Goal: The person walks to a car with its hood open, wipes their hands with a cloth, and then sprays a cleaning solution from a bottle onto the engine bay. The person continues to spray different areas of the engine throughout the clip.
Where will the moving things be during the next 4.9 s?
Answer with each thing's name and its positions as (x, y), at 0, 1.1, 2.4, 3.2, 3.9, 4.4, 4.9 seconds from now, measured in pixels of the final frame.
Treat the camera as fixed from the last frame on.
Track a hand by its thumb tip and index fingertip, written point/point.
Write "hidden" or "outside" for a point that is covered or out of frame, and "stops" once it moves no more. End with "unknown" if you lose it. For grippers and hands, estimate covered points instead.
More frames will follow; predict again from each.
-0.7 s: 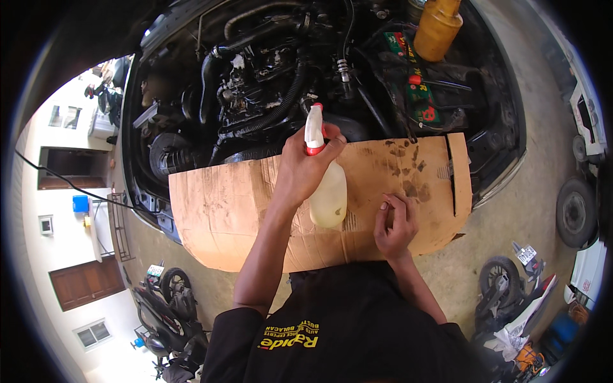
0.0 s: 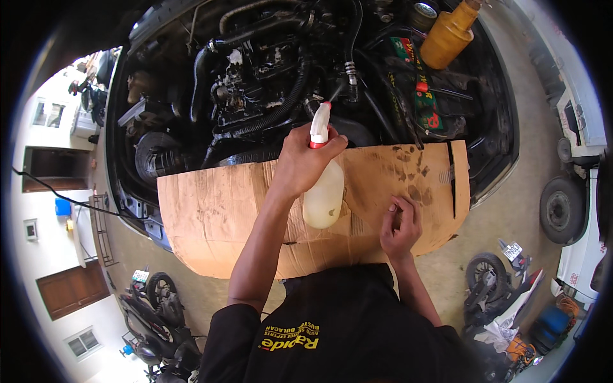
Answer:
translucent spray bottle with white and red nozzle: (323, 177) (303, 144) (315, 124) (305, 142) (263, 185) (243, 221) (237, 230)
left hand: (340, 137)/(332, 139) (317, 100)/(312, 106) (333, 71)/(326, 75) (319, 89)/(313, 95) (263, 135)/(264, 132) (234, 174)/(234, 171) (225, 190)/(225, 186)

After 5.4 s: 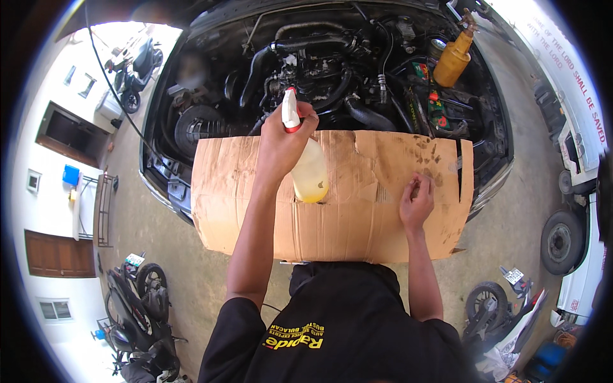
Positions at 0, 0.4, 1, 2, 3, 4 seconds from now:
translucent spray bottle with white and red nozzle: (306, 156) (314, 159) (317, 158) (297, 162) (343, 160) (333, 141)
left hand: (311, 118)/(309, 118) (323, 123)/(321, 125) (321, 124)/(320, 123) (292, 111)/(295, 115) (361, 103)/(350, 121) (345, 81)/(338, 95)

